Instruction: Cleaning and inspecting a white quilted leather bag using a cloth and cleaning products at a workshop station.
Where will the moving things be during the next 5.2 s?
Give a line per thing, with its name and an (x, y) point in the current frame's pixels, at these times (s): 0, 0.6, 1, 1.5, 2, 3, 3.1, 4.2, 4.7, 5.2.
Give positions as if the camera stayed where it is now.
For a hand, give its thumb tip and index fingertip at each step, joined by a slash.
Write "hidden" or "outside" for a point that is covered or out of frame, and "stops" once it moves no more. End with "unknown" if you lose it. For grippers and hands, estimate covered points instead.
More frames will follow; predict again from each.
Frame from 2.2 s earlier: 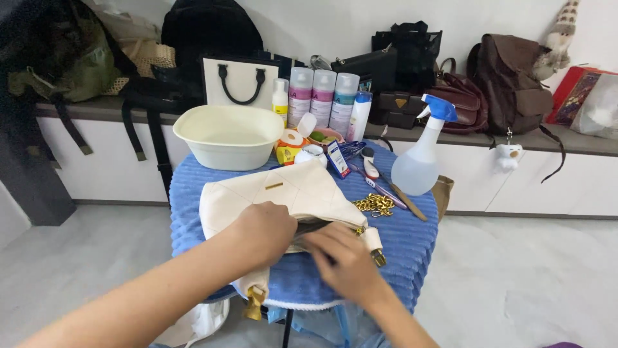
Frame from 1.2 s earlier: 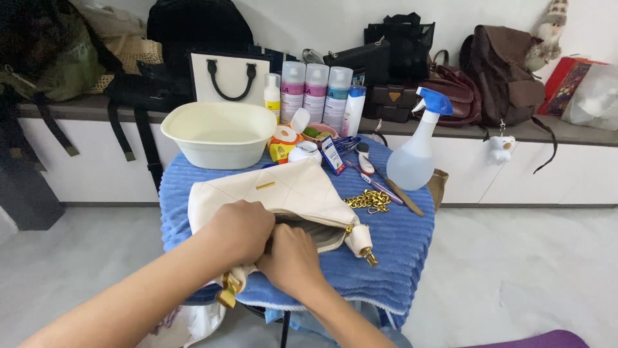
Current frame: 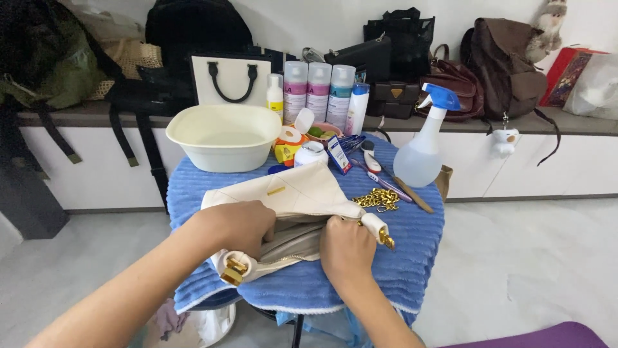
white quilted leather bag: (282, 211) (281, 212) (282, 209) (282, 211) (279, 211) (280, 208) (281, 207) (281, 213) (287, 192) (285, 186)
left hand: (248, 256)/(264, 243) (254, 245)/(247, 238) (257, 248)/(257, 254) (250, 252)/(278, 248) (247, 251)/(263, 254) (264, 231)/(303, 226) (262, 224)/(295, 218) (272, 245)/(292, 231) (247, 172)/(257, 151) (250, 169)/(266, 166)
right hand: (337, 233)/(337, 238) (306, 227)/(304, 239) (308, 237)/(313, 234) (314, 232)/(322, 250) (309, 232)/(320, 245) (283, 240)/(274, 247) (274, 243)/(265, 258) (263, 259)/(255, 270) (337, 276)/(349, 192) (371, 174)/(368, 159)

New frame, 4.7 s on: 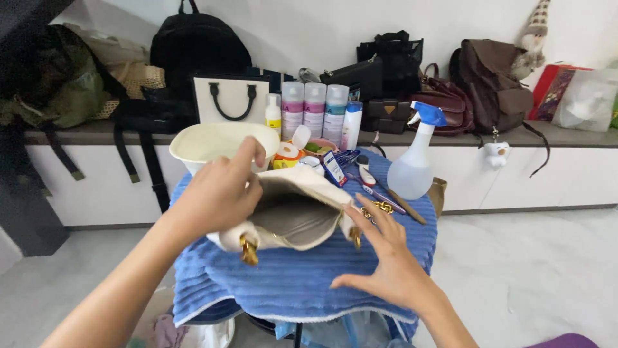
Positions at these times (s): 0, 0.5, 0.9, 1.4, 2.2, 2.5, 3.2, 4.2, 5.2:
white quilted leather bag: (285, 205) (283, 199) (271, 219) (259, 220) (267, 229) (263, 232) (266, 233) (279, 200) (300, 211)
left hand: (248, 187)/(258, 167) (251, 184)/(265, 181) (338, 200)/(320, 196) (338, 209)/(329, 201) (278, 250)/(272, 267) (319, 244)/(302, 225) (312, 224)/(303, 240) (276, 157)/(252, 171) (279, 169)/(277, 169)
right hand: (333, 285)/(343, 205) (363, 188)/(360, 174) (355, 180)/(357, 168) (337, 182)/(341, 172) (345, 177)/(347, 170) (332, 178)/(334, 170) (347, 182)/(346, 178) (303, 96)/(304, 90) (354, 131)/(354, 134)

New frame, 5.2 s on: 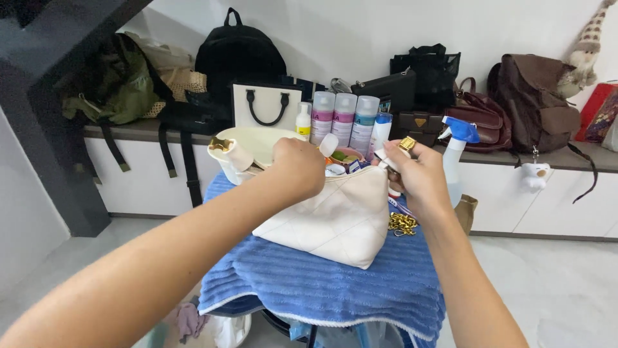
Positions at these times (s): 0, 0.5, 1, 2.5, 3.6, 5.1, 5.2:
white quilted leather bag: (323, 215) (319, 213) (320, 210) (321, 223) (307, 228) (312, 227) (313, 225)
left hand: (306, 172)/(304, 172) (302, 170)/(297, 170) (306, 159)/(302, 168) (319, 187)/(313, 204) (316, 171)/(307, 181) (336, 188)/(331, 186) (334, 184)/(332, 186)
right hand: (382, 140)/(382, 143) (389, 138)/(388, 137) (396, 144)/(419, 113) (325, 186)/(326, 178) (303, 186)/(306, 184) (330, 161)/(322, 166) (335, 162)/(326, 166)

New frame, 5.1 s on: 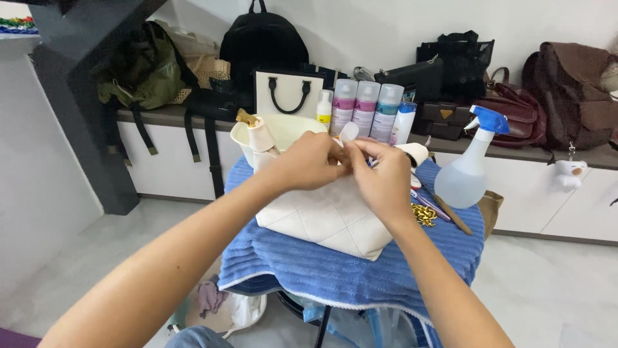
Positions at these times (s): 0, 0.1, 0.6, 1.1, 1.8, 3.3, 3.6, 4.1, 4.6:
white quilted leather bag: (326, 208) (327, 207) (322, 214) (326, 214) (342, 211) (320, 223) (319, 224) (313, 205) (299, 179)
left hand: (351, 171)/(347, 169) (350, 167)/(348, 170) (338, 184)/(331, 182) (279, 165)/(283, 156) (308, 156)/(287, 114) (296, 135)/(289, 131) (297, 133)/(288, 125) (265, 109)/(259, 97) (254, 112)/(230, 111)
right hand: (346, 143)/(338, 148) (352, 144)/(343, 148) (349, 197)/(349, 198) (357, 190)/(367, 178) (372, 179)/(364, 174) (381, 166)/(371, 184) (367, 203)/(371, 185) (383, 178)/(404, 161) (365, 154)/(364, 151)

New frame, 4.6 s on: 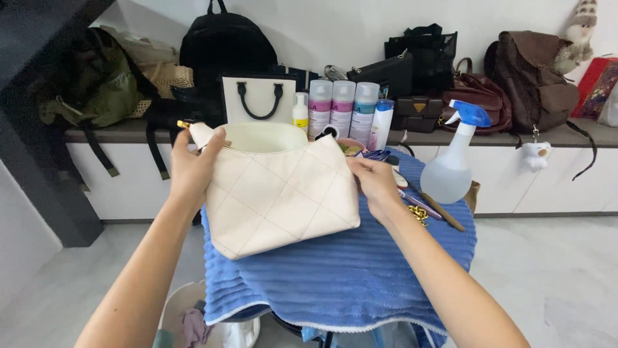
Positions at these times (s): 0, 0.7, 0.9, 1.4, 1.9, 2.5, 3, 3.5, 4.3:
white quilted leather bag: (282, 195) (274, 189) (278, 205) (270, 206) (267, 215) (263, 198) (260, 205) stops
gold chain strap: (417, 215) (417, 215) (417, 215) (417, 215) (417, 215) (434, 196) (438, 189) (405, 175) (378, 182)
left hand: (225, 129)/(196, 129) (235, 166)/(227, 150) (231, 207)/(236, 184) (224, 211)/(232, 183) (188, 204)/(233, 191) (275, 190)/(294, 176) (328, 199)/(338, 180) (349, 161)/(345, 165) (330, 165)/(331, 175)
right hand: (350, 161)/(348, 158) (321, 181)/(324, 167) (330, 191)/(319, 173) (320, 186)/(316, 166) (390, 214)/(383, 197) (415, 199)/(407, 194) (410, 192)/(399, 195) (349, 169)/(344, 164) (364, 171)/(345, 166)

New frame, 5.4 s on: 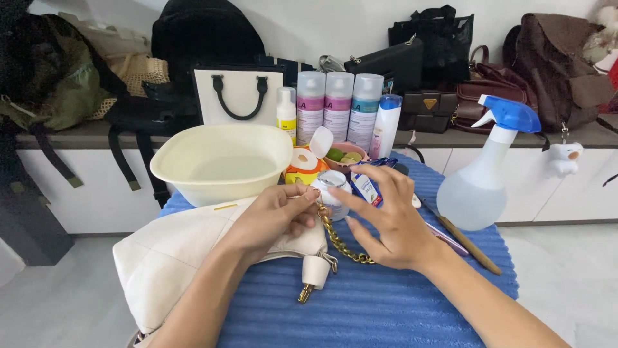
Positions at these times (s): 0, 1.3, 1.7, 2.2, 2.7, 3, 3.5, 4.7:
gold chain strap: (351, 254) (345, 263) (351, 264) (356, 264) (360, 264) (360, 264) (368, 266) (377, 263)
left hand: (316, 193)/(325, 204) (321, 209)/(326, 211) (322, 212)/(327, 211) (332, 212)/(335, 212) (331, 212)/(332, 212) (321, 202)/(323, 205) (329, 198)/(329, 197) (339, 214)/(349, 214)
right hand: (350, 218)/(330, 195) (338, 251)/(321, 212) (346, 253)/(327, 211) (373, 247)/(329, 209) (379, 239)/(328, 202) (364, 213)/(335, 187) (333, 224)/(331, 202) (339, 213)/(337, 199)

